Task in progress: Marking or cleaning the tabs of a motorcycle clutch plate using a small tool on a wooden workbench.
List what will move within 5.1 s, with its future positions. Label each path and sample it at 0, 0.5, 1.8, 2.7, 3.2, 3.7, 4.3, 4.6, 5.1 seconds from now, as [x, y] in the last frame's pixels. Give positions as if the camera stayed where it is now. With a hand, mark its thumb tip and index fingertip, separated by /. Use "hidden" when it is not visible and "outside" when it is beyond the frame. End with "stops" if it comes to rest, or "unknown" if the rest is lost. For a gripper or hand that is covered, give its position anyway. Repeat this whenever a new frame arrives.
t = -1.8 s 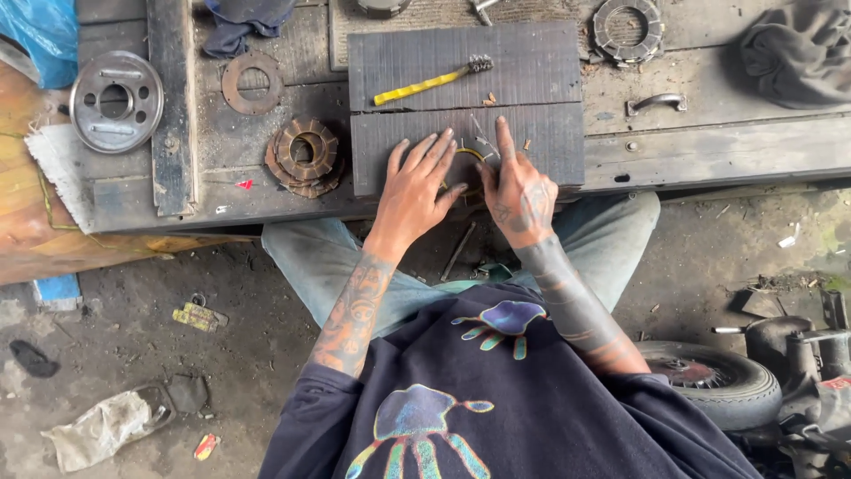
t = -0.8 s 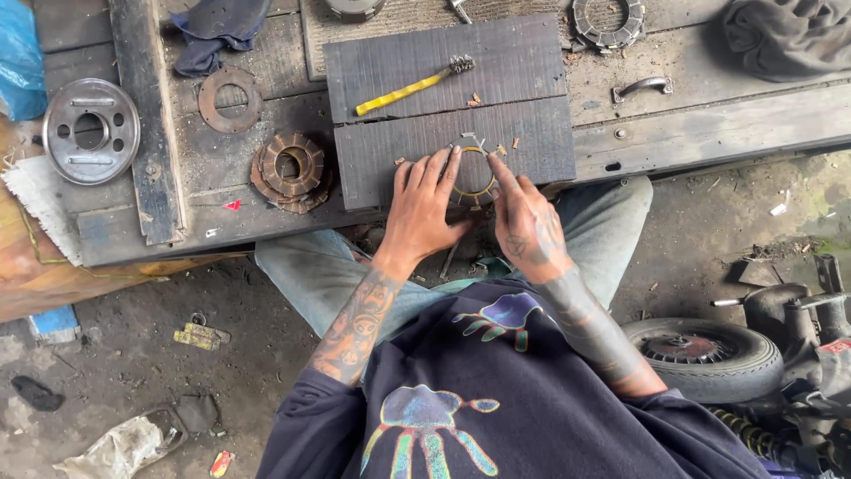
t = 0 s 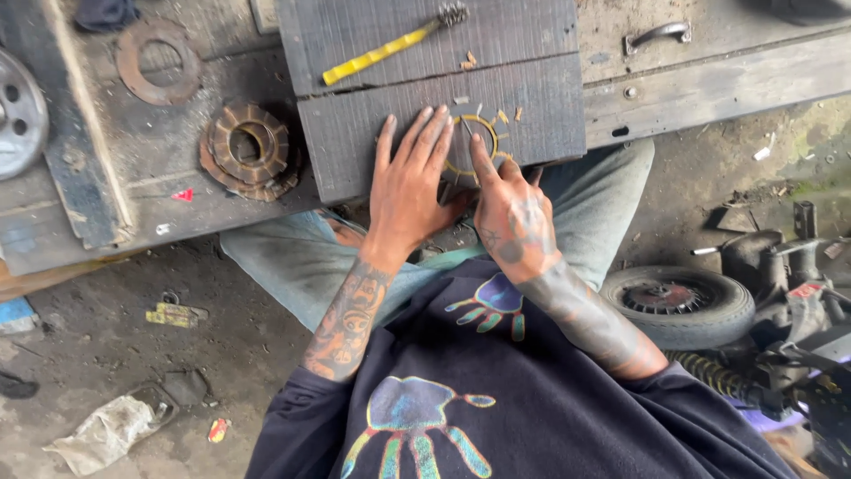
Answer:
gold tabbed clutch plate: [469, 145] [472, 147] [481, 144] [465, 116] [489, 161] [481, 154] [462, 162] [461, 167] [444, 147]
small black-handled screwdriver: [479, 152] [514, 145] [535, 158] [582, 176] [603, 181] [599, 183] [666, 49] [648, 71] [648, 71]
yellow wire brush: [396, 47] [396, 47] [396, 47] [396, 47] [396, 47] [396, 47] [396, 47] [396, 47] outside
left hand: [468, 196]/[452, 120] [471, 196]/[453, 124] [495, 198]/[448, 101] [475, 185]/[489, 145] [471, 198]/[481, 185] [453, 176]/[430, 153] [444, 197]/[454, 189] [448, 221]/[454, 191] [462, 197]/[450, 167]
right hand: [492, 189]/[476, 136] [518, 161]/[508, 115] [526, 169]/[519, 128] [572, 198]/[572, 158] [591, 203]/[592, 162] [589, 204]/[588, 168] [657, 64]/[666, 45] outside [423, 6]/outside

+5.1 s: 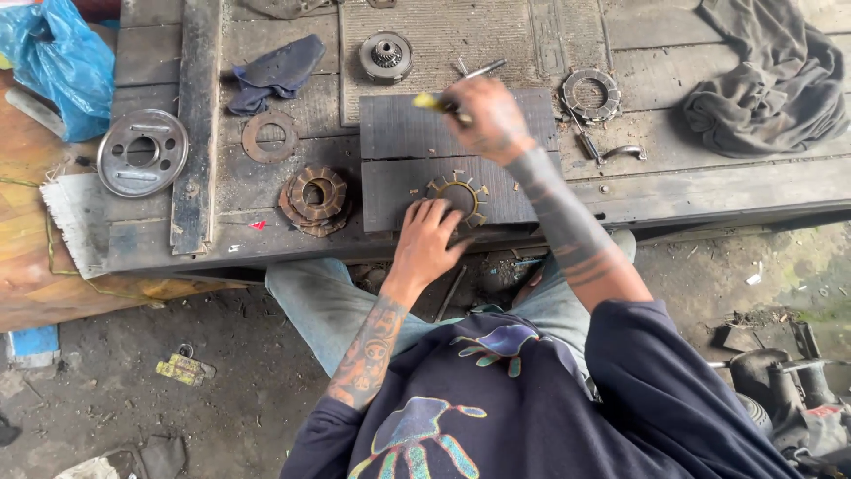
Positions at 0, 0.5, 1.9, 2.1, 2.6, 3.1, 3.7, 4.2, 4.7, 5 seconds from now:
gold tabbed clutch plate: [456, 201] [476, 209] [469, 199] [469, 195] [472, 194] [471, 193] [475, 193] [477, 203] stops
yellow wire brush: [445, 106] [539, 200] [484, 179] [484, 184] [486, 193] [487, 191] [487, 195] [569, 192] [524, 184] [528, 186]
left hand: [468, 241]/[460, 215] [488, 243]/[461, 191] [476, 226]/[463, 176] [473, 224]/[460, 174] [476, 226]/[461, 175] [476, 223]/[460, 171] [480, 225]/[462, 173] [497, 235]/[458, 176] [492, 231]/[465, 179] [492, 231]/[467, 178]
right hand: [448, 116]/[445, 99] [552, 222]/[558, 222] [492, 210]/[488, 181] [487, 220]/[487, 186] [491, 239]/[487, 202] [498, 234]/[488, 200] [497, 242]/[488, 200] [577, 214]/[575, 196] [503, 188]/[534, 181] [512, 192]/[543, 184]

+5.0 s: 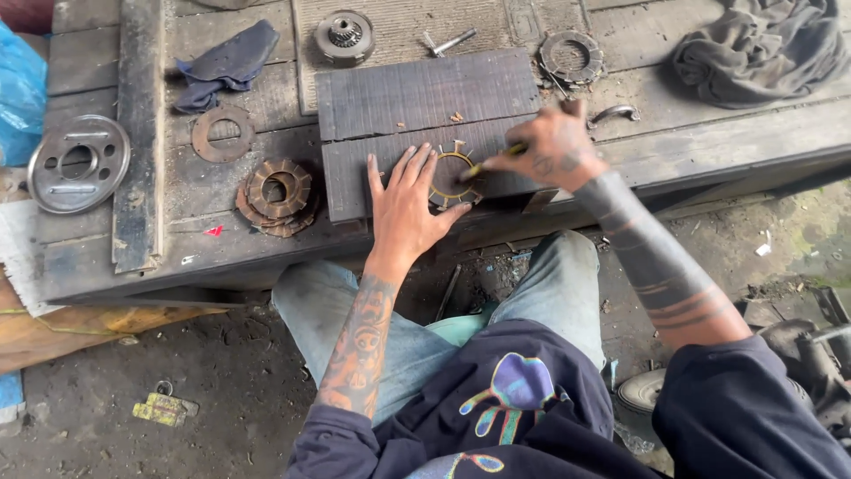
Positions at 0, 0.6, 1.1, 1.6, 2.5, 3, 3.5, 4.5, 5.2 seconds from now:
yellow wire brush: [503, 157] [526, 144] [519, 149] [501, 161] [518, 159] [550, 154] [524, 177] [507, 180] [526, 178]
left hand: [469, 210]/[434, 155] [471, 211]/[433, 157] [471, 209]/[435, 155] [472, 213]/[438, 157] [470, 212]/[436, 161] [478, 210]/[421, 141] [486, 223]/[442, 168] [477, 221]/[441, 168] [474, 224]/[439, 171]
right hand: [486, 166]/[518, 155] [507, 144]/[543, 148] [504, 149]/[534, 154] [483, 165]/[513, 164] [504, 157]/[533, 167] [532, 147]/[564, 174] [508, 172]/[535, 185] [493, 181]/[523, 188] [510, 174]/[546, 189]

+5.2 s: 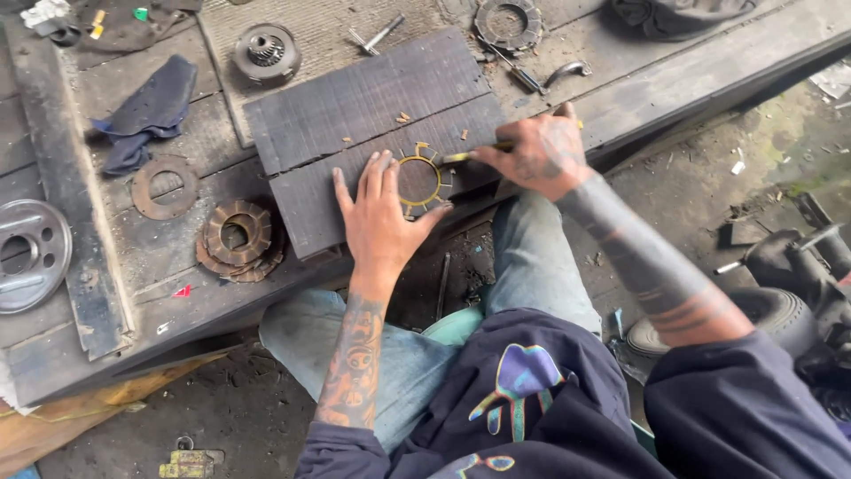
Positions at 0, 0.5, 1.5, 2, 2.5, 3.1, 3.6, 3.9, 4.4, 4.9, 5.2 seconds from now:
gold tabbed clutch plate: [418, 181] [406, 170] [412, 173] [415, 174] [421, 172] [417, 171] [418, 171] [408, 167] stops
yellow wire brush: [489, 152] [511, 151] [479, 161] [494, 164] [475, 164] [492, 164] [455, 171] [455, 159] [490, 190] [447, 179] [440, 178]
left hand: [447, 212]/[399, 165] [422, 202]/[384, 138] [443, 199]/[395, 154] [445, 202]/[398, 156] [450, 203]/[403, 156] [446, 199]/[400, 156] [442, 199]/[401, 153] [433, 192]/[390, 150] [414, 189]/[394, 146] [418, 189]/[387, 144] [421, 191]/[387, 147]
right hand: [473, 152]/[513, 159] [509, 150]/[531, 167] [479, 162]/[508, 164] [496, 163]/[527, 165] [472, 168]/[501, 164] [492, 168]/[519, 164] [454, 174]/[478, 172] [449, 156]/[477, 160] [501, 210]/[470, 178] [466, 193]/[433, 166] [462, 192]/[432, 167]

